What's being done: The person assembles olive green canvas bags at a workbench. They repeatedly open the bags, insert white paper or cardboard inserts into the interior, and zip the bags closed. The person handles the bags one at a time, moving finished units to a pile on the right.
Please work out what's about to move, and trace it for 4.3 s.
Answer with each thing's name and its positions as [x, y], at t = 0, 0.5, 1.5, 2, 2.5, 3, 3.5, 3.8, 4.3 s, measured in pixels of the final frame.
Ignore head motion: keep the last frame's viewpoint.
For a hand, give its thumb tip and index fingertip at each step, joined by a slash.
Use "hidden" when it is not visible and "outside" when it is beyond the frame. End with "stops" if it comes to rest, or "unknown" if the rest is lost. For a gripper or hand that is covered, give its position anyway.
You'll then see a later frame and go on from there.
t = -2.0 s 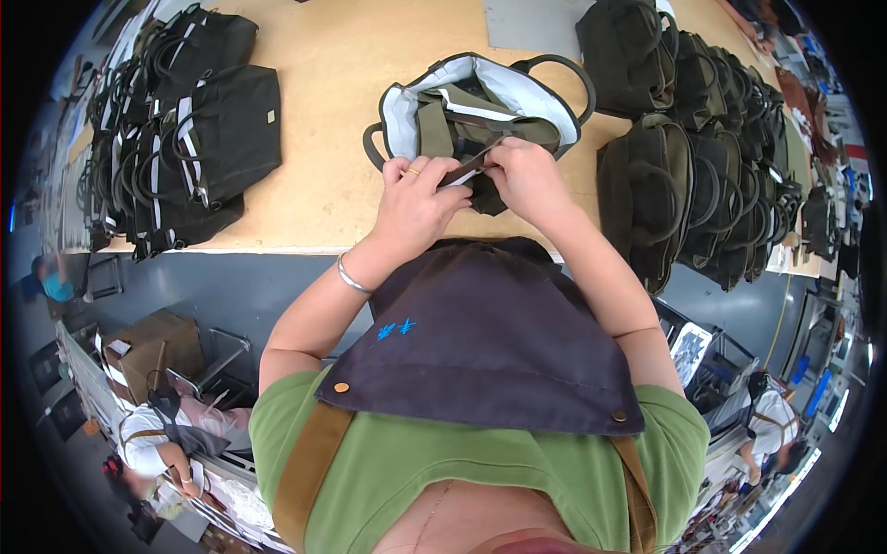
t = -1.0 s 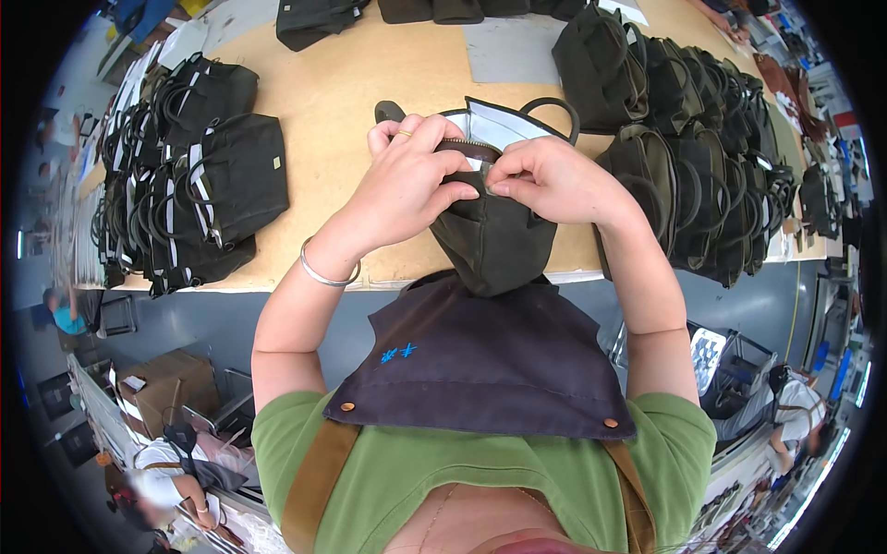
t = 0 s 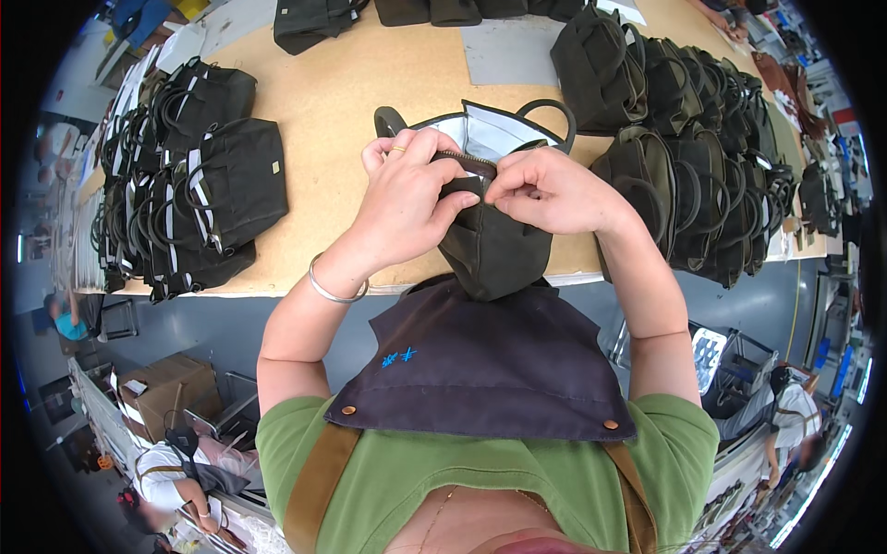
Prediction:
left hand: [465, 202]/[456, 188] [462, 205]/[452, 190] [466, 176]/[452, 175] [464, 172]/[454, 172] [471, 179]/[460, 176] [469, 181]/[456, 181] [457, 183]/[459, 170] [452, 185]/[457, 176] [456, 191]/[460, 184]
right hand: [502, 208]/[493, 209] [504, 185]/[507, 167] [498, 173]/[493, 166] [501, 172]/[501, 165] [499, 180]/[496, 171] [499, 181]/[496, 175] [496, 184]/[497, 163] [484, 212]/[490, 190] [483, 220]/[488, 202]

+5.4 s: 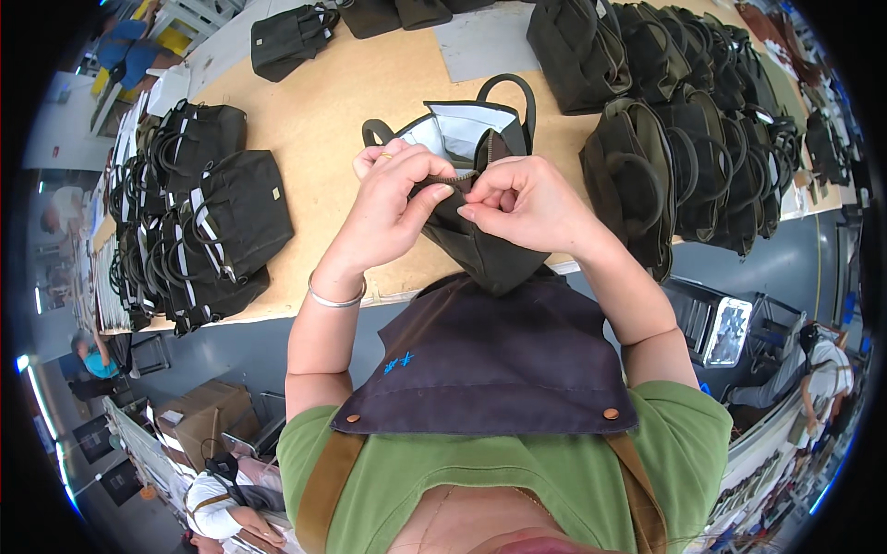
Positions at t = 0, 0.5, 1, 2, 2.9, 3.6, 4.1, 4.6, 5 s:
olive green canvas bag: [478, 195] [478, 196] [460, 198] [458, 211] [461, 208] [478, 201] [465, 202] [459, 211] [456, 214]
left hand: [444, 193]/[447, 185] [455, 185]/[452, 179] [417, 178]/[412, 179] [406, 153]/[397, 132] [457, 219]/[452, 206] [444, 224]/[439, 216] [420, 202]/[416, 194] [433, 205]/[438, 197] [443, 209]/[444, 203]
right hand: [468, 216]/[477, 211] [483, 213]/[485, 193] [480, 202]/[474, 150] [466, 226]/[456, 191] [483, 196]/[490, 196] [471, 193]/[470, 193] [463, 198]/[458, 194] [491, 196]/[476, 196] [500, 192]/[486, 193]

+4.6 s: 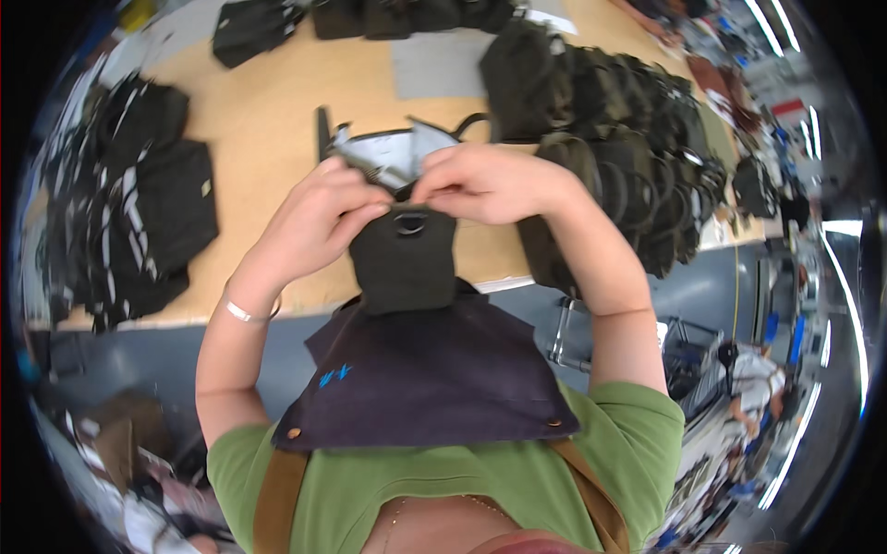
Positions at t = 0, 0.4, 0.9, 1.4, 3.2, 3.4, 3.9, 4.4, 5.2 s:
olive green canvas bag: [402, 219] [398, 222] [396, 222] [389, 214] [395, 185] [403, 182] [390, 190] [381, 194] [383, 200]
left hand: [377, 211]/[382, 203] [388, 215]/[388, 210] [396, 221]/[395, 218] [394, 245]/[392, 237] [379, 199]/[386, 190] [393, 213]/[394, 209] [366, 216]/[371, 207] [335, 192]/[335, 183] [415, 224]/[411, 218]
right hand: [435, 207]/[420, 206] [442, 205]/[429, 204] [432, 214]/[424, 214] [427, 235]/[426, 225] [431, 219]/[420, 213] [428, 243]/[413, 218] [420, 224]/[415, 205] [436, 222]/[433, 202] [425, 187]/[429, 182]

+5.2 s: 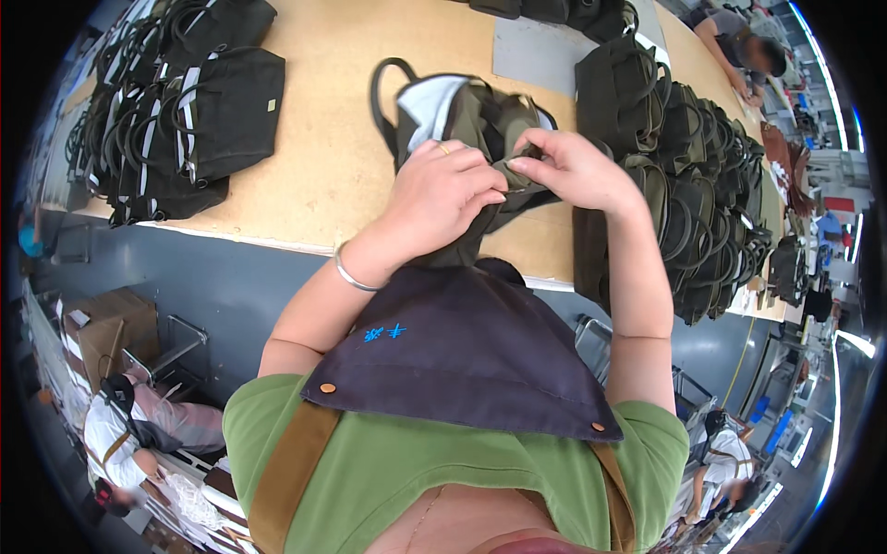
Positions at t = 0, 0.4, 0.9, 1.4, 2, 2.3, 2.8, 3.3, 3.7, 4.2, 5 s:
olive green canvas bag: [468, 166] [476, 181] [466, 188] [471, 188] [467, 191] stops
left hand: [496, 200]/[494, 193] [502, 190]/[503, 181] [469, 150]/[469, 146] [500, 203]/[496, 194] [501, 206]/[496, 196] [501, 206]/[498, 198] [500, 204]/[496, 195] [501, 202]/[495, 197] [500, 201]/[492, 194] [500, 202]/[490, 193] [489, 201]/[480, 184]
right hand: [513, 167]/[517, 163] [508, 135]/[523, 141] [510, 170]/[509, 163] [527, 188]/[516, 180] [538, 190]/[515, 187] [540, 190]/[516, 189] [542, 189]/[515, 187] [545, 190]/[517, 191] [540, 184]/[519, 189] [536, 182]/[515, 186] [526, 199]/[518, 190]

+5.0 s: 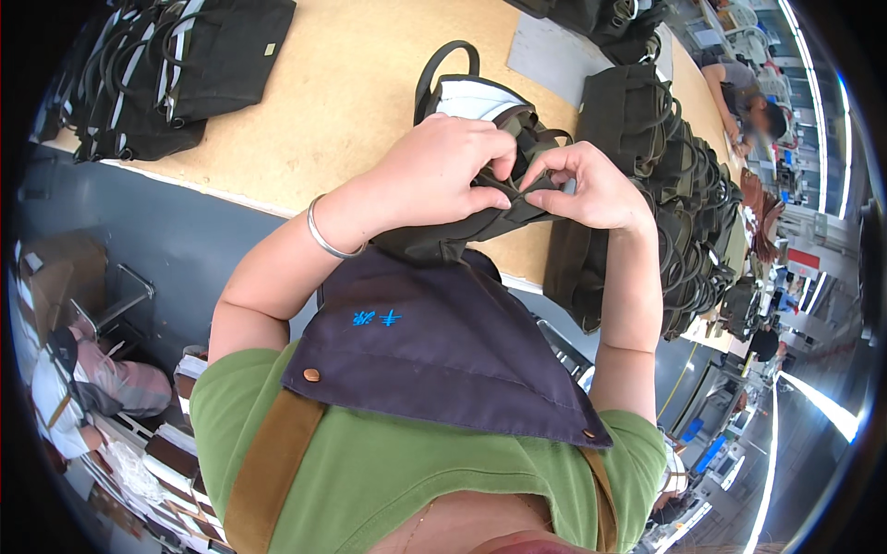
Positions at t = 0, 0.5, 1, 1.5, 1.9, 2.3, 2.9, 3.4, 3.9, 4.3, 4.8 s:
olive green canvas bag: [471, 177] [468, 176] [470, 167] [466, 164] [462, 161] [459, 163] [460, 155] [461, 176] [457, 177] [455, 177] [475, 169]
left hand: [498, 196]/[494, 177] [489, 187]/[501, 177] [521, 194]/[516, 172] [515, 181]/[504, 175] [516, 179]/[503, 172] [514, 175]/[503, 170] [519, 178]/[507, 169] [519, 197]/[513, 171] [522, 200]/[507, 191] [523, 199]/[502, 196] [410, 112]/[418, 104]
right hand: [532, 201]/[525, 190] [526, 194]/[522, 179] [539, 173]/[528, 158] [536, 166]/[529, 160] [538, 171]/[531, 161] [539, 172]/[531, 163] [533, 170]/[531, 164] [539, 170]/[543, 165] [539, 171]/[540, 167] [534, 175]/[536, 172] [568, 191]/[576, 182]

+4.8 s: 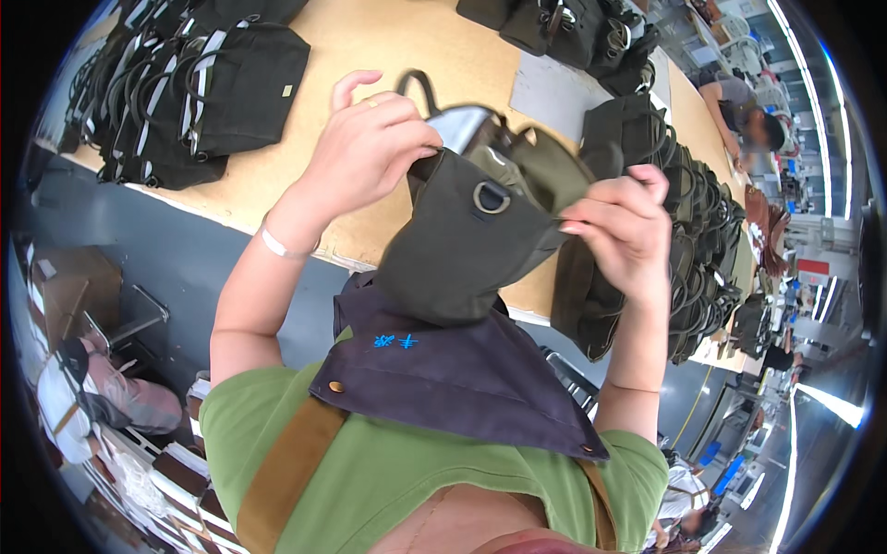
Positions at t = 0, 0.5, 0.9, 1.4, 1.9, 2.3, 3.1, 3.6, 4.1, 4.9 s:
olive green canvas bag: [478, 211] [505, 187] [508, 186] [517, 190] [508, 189] [496, 223] [492, 217] stops
left hand: [420, 158]/[427, 152] [468, 213]/[474, 207] [495, 210]/[511, 206] [488, 209]/[504, 195] [482, 274]/[490, 256] [495, 208]/[496, 200] [481, 209]/[479, 185] [480, 211]/[473, 186] [480, 212]/[476, 183] [490, 195]/[484, 185]
right hand: [564, 228]/[570, 220] [581, 197]/[579, 189] [564, 235]/[560, 230] [520, 233]/[526, 223] [515, 229]/[513, 223] [525, 216]/[518, 204] [508, 214]/[496, 206] [509, 216]/[497, 209] [510, 222]/[498, 216] [510, 205]/[514, 220]

